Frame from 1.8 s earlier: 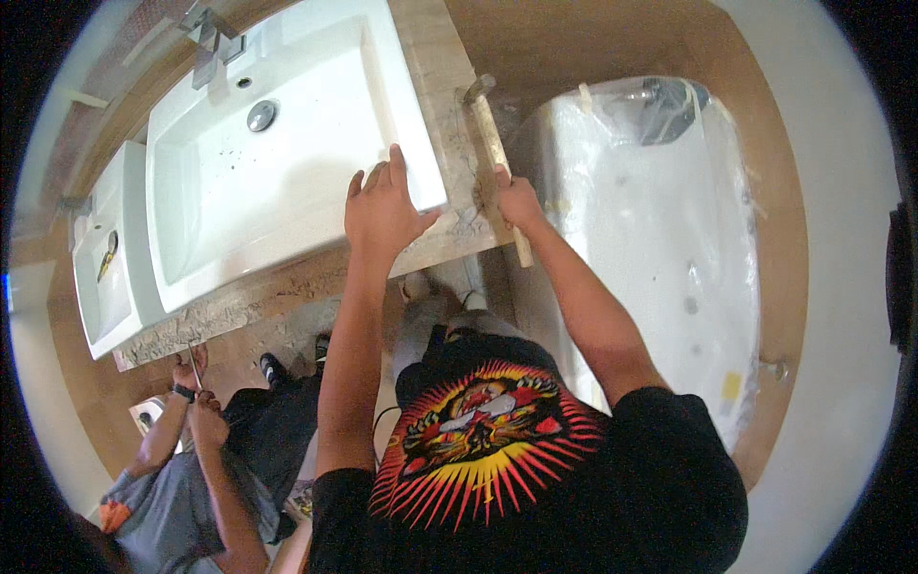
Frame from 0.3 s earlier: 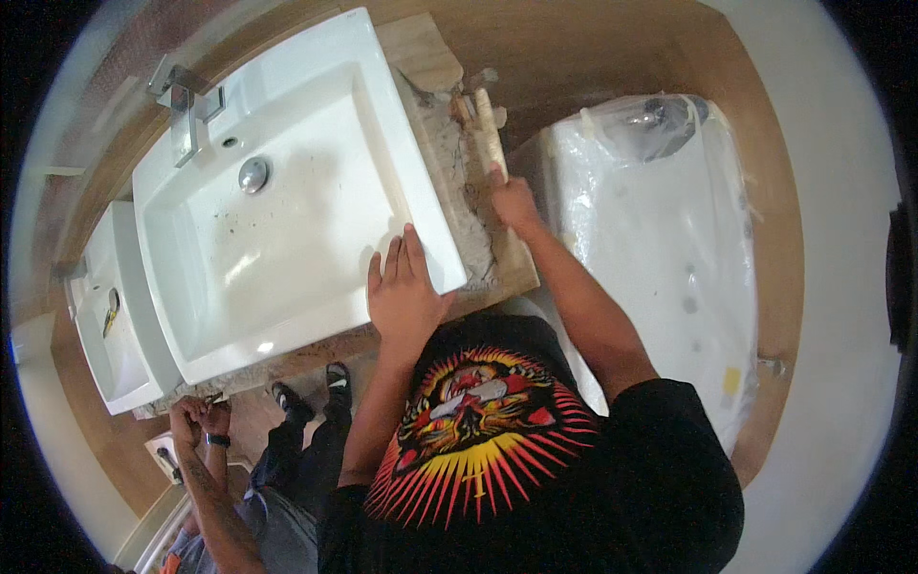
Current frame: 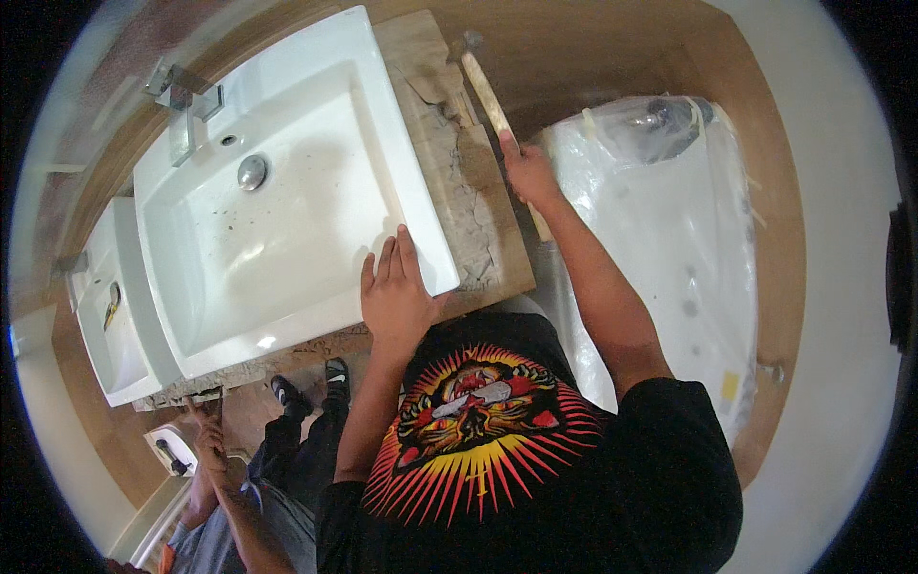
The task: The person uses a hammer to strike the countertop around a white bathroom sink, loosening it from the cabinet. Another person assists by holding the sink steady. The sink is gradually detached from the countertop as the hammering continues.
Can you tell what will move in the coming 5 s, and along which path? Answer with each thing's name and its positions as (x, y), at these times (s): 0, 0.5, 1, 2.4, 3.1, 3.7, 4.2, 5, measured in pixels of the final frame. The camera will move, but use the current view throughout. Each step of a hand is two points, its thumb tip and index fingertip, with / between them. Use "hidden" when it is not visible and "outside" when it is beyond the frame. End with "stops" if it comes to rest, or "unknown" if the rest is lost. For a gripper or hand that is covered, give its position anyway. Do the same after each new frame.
wooden-handled hammer: (501, 126) (472, 96) (458, 74) outside (459, 38) (477, 88) outside outside
right hand: (502, 135)/(506, 165) (477, 99)/(484, 131) (451, 62)/(466, 81) outside (462, 39)/(468, 70) (476, 86)/(487, 117) outside outside/(456, 19)

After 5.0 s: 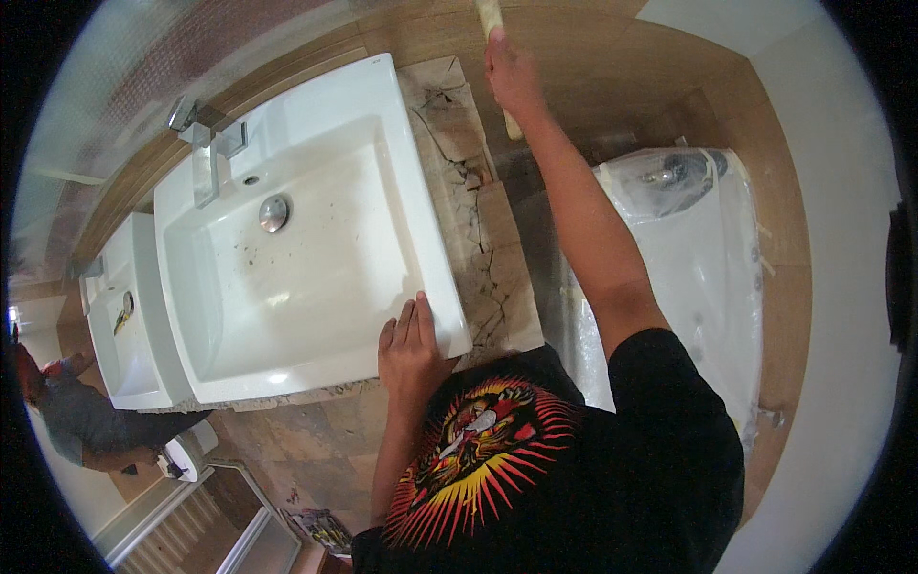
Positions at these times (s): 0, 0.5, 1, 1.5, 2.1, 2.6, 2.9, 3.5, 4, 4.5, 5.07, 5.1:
wooden-handled hammer: (493, 29) (484, 122) (488, 108) (486, 49) (504, 117) (553, 195) (565, 230) (552, 252) (533, 300) (531, 304) stops
left hand: (458, 349)/(419, 293) (451, 344)/(421, 290) (458, 347)/(419, 290) (457, 350)/(418, 294) (451, 349)/(414, 292) (447, 354)/(406, 295) (469, 329)/(415, 276) (432, 270)/(380, 254) (425, 272)/(375, 266) (477, 188)/(451, 152) (474, 153)/(447, 134) (474, 152)/(448, 133)
right hand: (491, 36)/(485, 74) (483, 119)/(503, 145) (485, 101)/(499, 123) (493, 60)/(502, 89) (505, 121)/(518, 148) (557, 211)/(560, 239) (563, 246)/(571, 270) (552, 272)/(557, 287) (522, 315)/(529, 314) (521, 316)/(523, 324) (516, 321)/(521, 326) (515, 322)/(521, 327)

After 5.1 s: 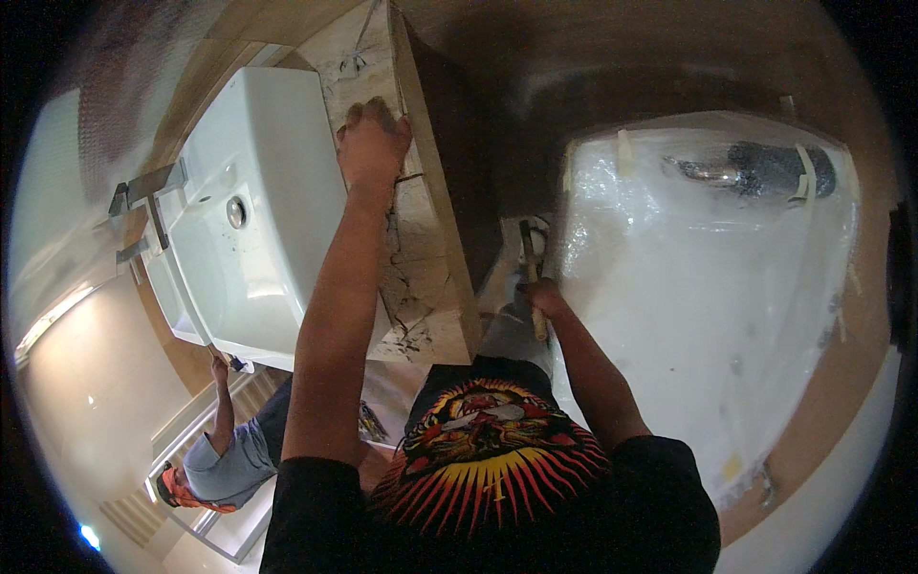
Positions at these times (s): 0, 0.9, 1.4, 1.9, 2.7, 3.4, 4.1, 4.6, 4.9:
wooden-handled hammer: (532, 273) (533, 268) (520, 226) (426, 161) (439, 206) (501, 239) (487, 260) (483, 294) (487, 302)
broken beige countertop tile piece: (367, 93) (370, 81) (370, 67) (356, 58) (373, 72) (361, 129) stops
left hand: (409, 125)/(377, 104) (402, 113)/(368, 86) (378, 97)/(358, 77) (352, 76)/(334, 71) (379, 87)/(366, 72) (299, 163)/(279, 144) (365, 334)/(319, 317) (373, 329)/(331, 307) (376, 331)/(332, 308)
right hand: (514, 289)/(524, 293) (517, 289)/(525, 296) (512, 253)/(522, 272) (426, 163)/(430, 201) (438, 219)/(456, 254) (498, 261)/(516, 289) (491, 282)/(512, 304) (485, 299)/(501, 320) (487, 301)/(501, 323)

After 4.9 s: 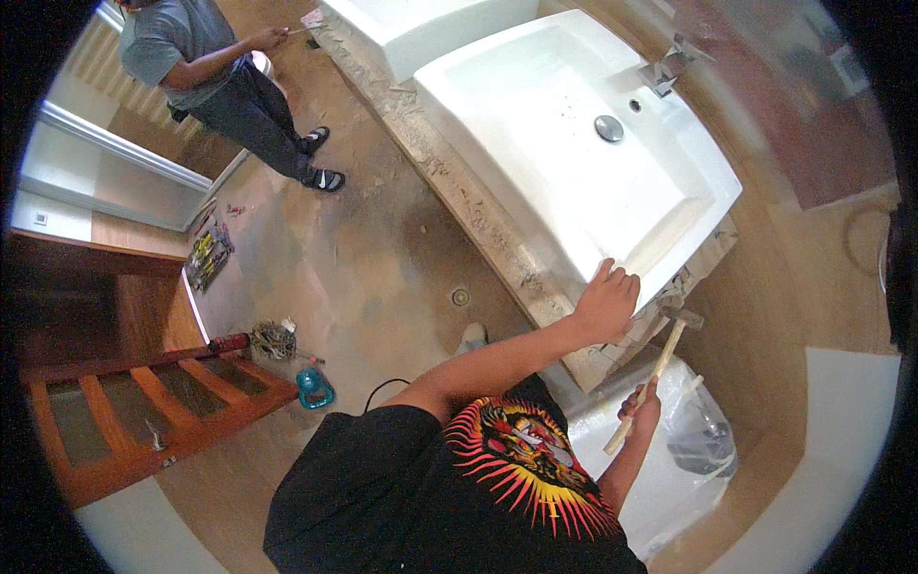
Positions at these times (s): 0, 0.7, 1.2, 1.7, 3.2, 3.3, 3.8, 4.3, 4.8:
wooden-handled hammer: (654, 376) (621, 431) (566, 380) (551, 390) (532, 383) (538, 371) (534, 378) (531, 371) (531, 383)
left hand: (626, 323)/(630, 279) (599, 309)/(625, 277) (541, 216)/(553, 193) (526, 175)/(532, 163) (542, 165)/(539, 164) stops
right hand: (659, 376)/(640, 391) (609, 450)/(606, 464) (569, 422)/(575, 425) (541, 412)/(541, 421) (516, 387)/(494, 391) (522, 382)/(500, 387) (514, 387)/(493, 391) stops

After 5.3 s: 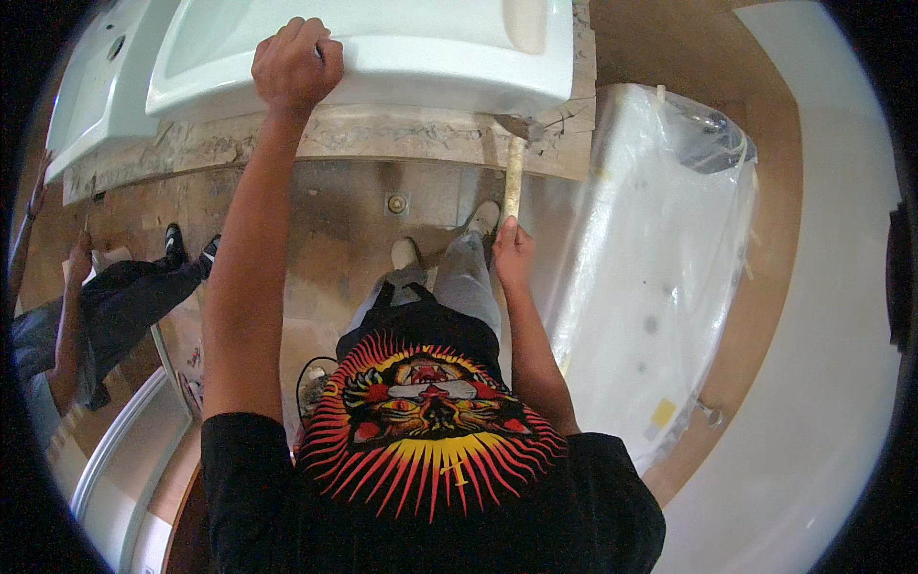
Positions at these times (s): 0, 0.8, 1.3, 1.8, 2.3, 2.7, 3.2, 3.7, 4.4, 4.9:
wooden-handled hammer: (512, 195) (500, 207) (489, 208) (487, 197) (479, 203) (486, 204) (484, 197) (474, 202) (478, 195) (462, 201)
right hand: (506, 219)/(496, 243) (493, 233)/(491, 251) (484, 234)/(479, 251) (483, 224)/(482, 243) (471, 224)/(473, 241) (486, 230)/(478, 253) (482, 222)/(479, 243) (472, 228)/(469, 246) (472, 216)/(471, 236) (458, 223)/(457, 236)

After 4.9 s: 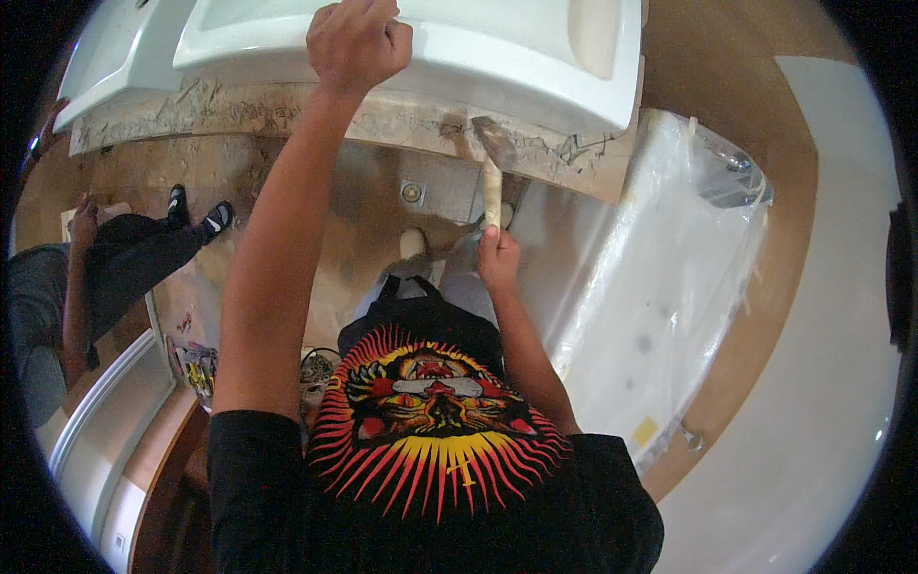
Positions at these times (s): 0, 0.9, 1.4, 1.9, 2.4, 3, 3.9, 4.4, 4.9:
wooden-handled hammer: (492, 204) (459, 198) (460, 188) (447, 196) (456, 208) (440, 207) (422, 206) (424, 201) (417, 191)
left hand: (389, 18)/(394, 9) (390, 20)/(391, 12) (385, 16)/(388, 7) (342, 8)/(332, 12) (342, 7)/(332, 14) (338, 1)/(329, 9) (334, 9)/(324, 20) (338, 10)/(328, 19) (336, 7)/(330, 10)
right hand: (486, 226)/(481, 237) (460, 220)/(460, 227) (446, 214)/(438, 234) (433, 219)/(423, 243) (440, 233)/(428, 256) (421, 223)/(416, 237) (419, 228)/(414, 252) (419, 226)/(412, 252) (414, 210)/(413, 237)

